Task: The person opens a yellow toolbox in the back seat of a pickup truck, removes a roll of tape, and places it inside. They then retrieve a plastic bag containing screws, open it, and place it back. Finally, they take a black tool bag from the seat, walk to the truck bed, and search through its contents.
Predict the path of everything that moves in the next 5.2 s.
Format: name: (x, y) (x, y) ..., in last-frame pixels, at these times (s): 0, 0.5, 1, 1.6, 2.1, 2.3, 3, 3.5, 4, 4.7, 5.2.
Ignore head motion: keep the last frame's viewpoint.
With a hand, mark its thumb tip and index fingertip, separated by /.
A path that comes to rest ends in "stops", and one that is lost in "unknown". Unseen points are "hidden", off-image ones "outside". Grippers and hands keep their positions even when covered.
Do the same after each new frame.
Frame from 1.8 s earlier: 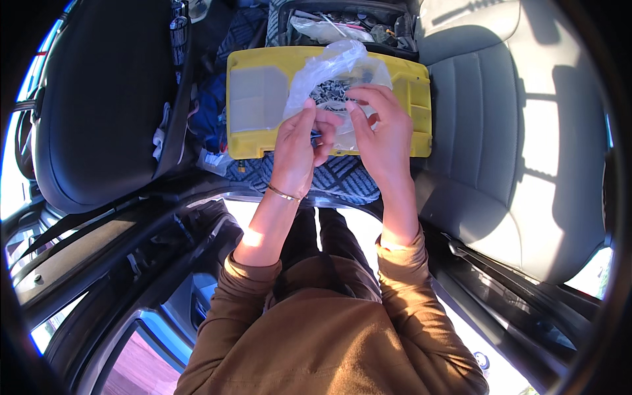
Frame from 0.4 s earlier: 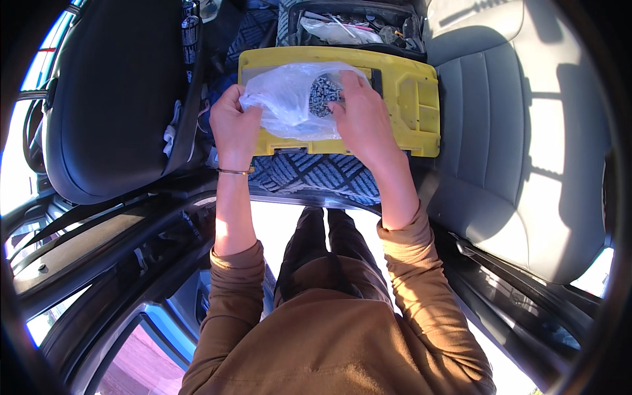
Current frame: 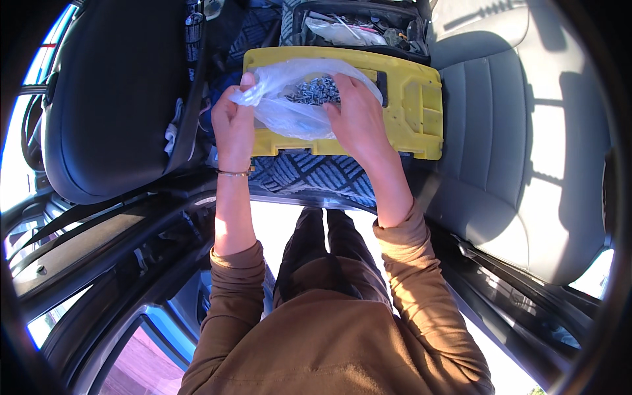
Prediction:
white plastic bag of screws: (308, 97) (309, 98) (313, 98) (308, 111) (296, 102) (294, 108) (303, 116) (326, 123) (311, 113) (310, 115) (363, 75)
left hand: (252, 81)/(258, 98) (259, 92)/(261, 112) (293, 122)/(315, 116) (289, 107)/(267, 97) (270, 116)/(253, 85) (267, 126)/(250, 92) (273, 140)/(261, 110) (299, 154)/(292, 118) (312, 138)/(307, 133) (367, 156)/(342, 150) (311, 123)/(305, 129)
right hand: (329, 104)/(334, 75) (327, 91)/(325, 84) (336, 84)/(331, 83) (337, 146)/(326, 147) (312, 111)/(297, 96) (314, 117)/(298, 101) (330, 132)/(321, 122) (364, 139)/(399, 103) (320, 177)/(358, 101) (304, 132)/(298, 105) (368, 64)/(365, 52)

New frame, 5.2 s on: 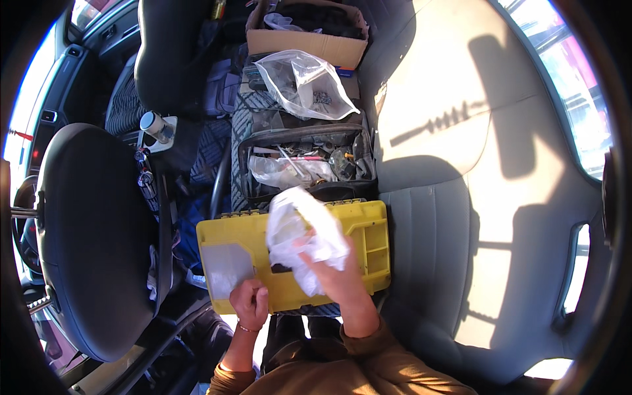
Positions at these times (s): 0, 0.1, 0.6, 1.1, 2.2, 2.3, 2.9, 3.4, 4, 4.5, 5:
white plastic bag of screws: (304, 237) (330, 215) (330, 70) (336, 61) (336, 61) (336, 61) (336, 61) (336, 61) (336, 61) (336, 61) hidden
black tool bag: (306, 163) (306, 163) (306, 163) (301, 161) (301, 158) (301, 158) (296, 158) (237, 195) outside outside outside
left hand: (265, 285)/(261, 288) (268, 285)/(263, 288) (274, 284)/(268, 286) (279, 285)/(270, 287) (280, 282)/(273, 283) (281, 282)/(273, 283) (285, 275)/(276, 280) (287, 268)/(277, 274) (253, 357)/(261, 354) (280, 394)/(289, 394) (318, 394)/(323, 394)
right hand: (300, 253)/(298, 235) (314, 232)/(323, 213) (339, 66)/(347, 60) (312, 137)/(315, 121) (319, 176)/(323, 162) (317, 175)/(322, 162) (328, 144)/(333, 135) (299, 70)/(332, 54) outside outside outside

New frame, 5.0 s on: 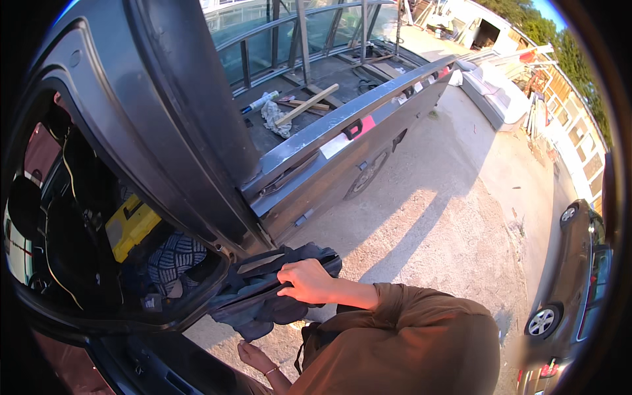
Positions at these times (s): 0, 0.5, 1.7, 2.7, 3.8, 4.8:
black tool bag: (272, 291) (432, 236) (497, 196) (478, 96) (436, 61) (435, 61)
left hand: (240, 341)/(252, 344) (356, 255)/(355, 263) (455, 138)/(451, 142) (461, 97)/(461, 101) (437, 65)/(442, 71) (442, 69)/(440, 68)
right hand: (282, 294)/(290, 284) (436, 246)/(443, 244) (506, 204)/(509, 209) (485, 97)/(488, 98) (437, 55)/(436, 55) (432, 53)/(431, 54)

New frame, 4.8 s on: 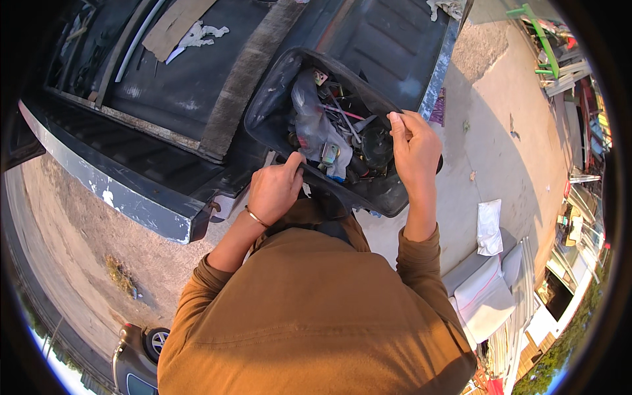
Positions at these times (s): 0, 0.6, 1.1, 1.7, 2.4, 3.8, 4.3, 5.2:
black tool bag: (336, 133) (334, 136) (331, 139) (334, 141) (348, 130) (347, 136) stops
small clear plastic bag with red item: (309, 111) (309, 111) (344, 99) (394, 68) (399, 83) stops
left hand: (299, 172)/(299, 163) (306, 173)/(308, 166) (307, 171)/(308, 164) (301, 174)/(306, 166) (314, 169)/(318, 160) (301, 113)/(285, 119) (297, 110)/(279, 116) (289, 111)/(266, 119)
right hand: (394, 117)/(396, 121) (348, 130)/(352, 122) (366, 91)/(366, 96) (394, 88)/(400, 78) (409, 122)/(419, 120) (416, 133)/(422, 128) (389, 164)/(393, 153) (357, 169)/(361, 159)

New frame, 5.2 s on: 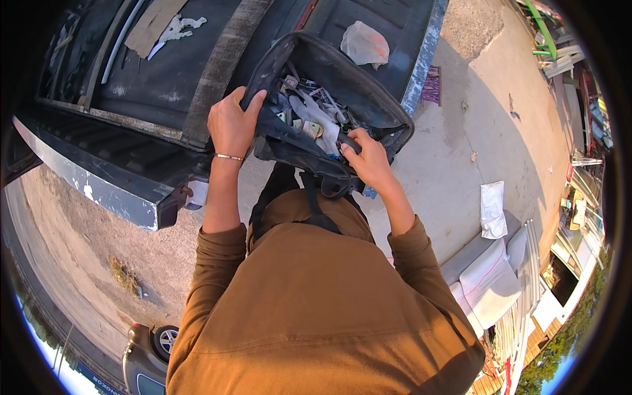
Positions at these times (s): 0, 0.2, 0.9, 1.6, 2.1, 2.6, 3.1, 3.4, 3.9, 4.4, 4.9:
black tool bag: (328, 111) (328, 111) (327, 111) (327, 111) (314, 123) (314, 124) (316, 120) (325, 108) (332, 112) stops
black and orange screwdriver: (346, 141) (345, 142) (367, 158) (383, 155) (358, 147) (362, 147) (395, 131) (404, 118) (412, 136) (396, 153) (406, 140)
white work glove with blue cuff: (318, 120) (318, 120) (316, 132) (340, 31) stops
left hand: (265, 91)/(244, 102) (263, 92)/(244, 97) (301, 130)/(299, 119) (325, 111)/(322, 93) (290, 172)/(297, 164) (293, 180)/(304, 169) (301, 176)/(309, 166) (317, 162)/(322, 156) (314, 161)/(321, 152) (321, 156)/(318, 148) (341, 151)/(331, 148)
right hand: (344, 147)/(349, 138) (351, 153)/(352, 142) (390, 164)/(376, 155) (400, 158)/(391, 155) (351, 150)/(356, 144) (356, 142)/(357, 137) (387, 123)/(390, 118) (395, 110)/(394, 105) (406, 129)/(409, 124) (388, 148)/(389, 144) (395, 136)/(399, 130)

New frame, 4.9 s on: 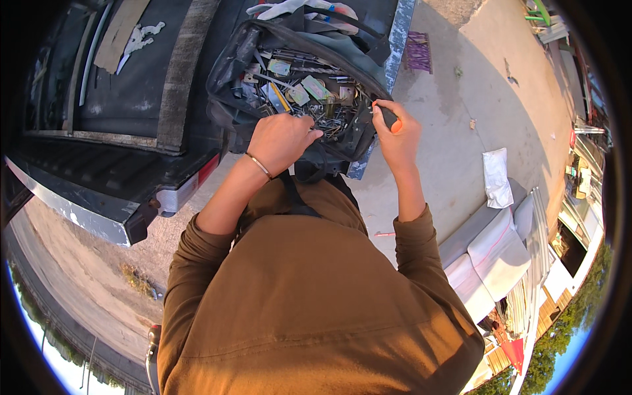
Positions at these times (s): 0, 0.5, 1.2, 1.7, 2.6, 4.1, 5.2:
black and orange screwdriver: (385, 115) (384, 114) (389, 128) (379, 124) (391, 130) (386, 119) (380, 115)
left hand: (314, 134)/(303, 132) (325, 118)/(329, 116) (323, 79)/(324, 75) (319, 95)/(325, 85) (328, 100)/(324, 82) (334, 92)/(337, 86) (327, 84)/(331, 74)
right hand: (373, 111)/(377, 104) (376, 108)/(380, 102) (383, 124)/(387, 122) (372, 117)/(376, 115) (381, 122)/(382, 119) (376, 111)/(378, 107) (370, 107)/(374, 101)

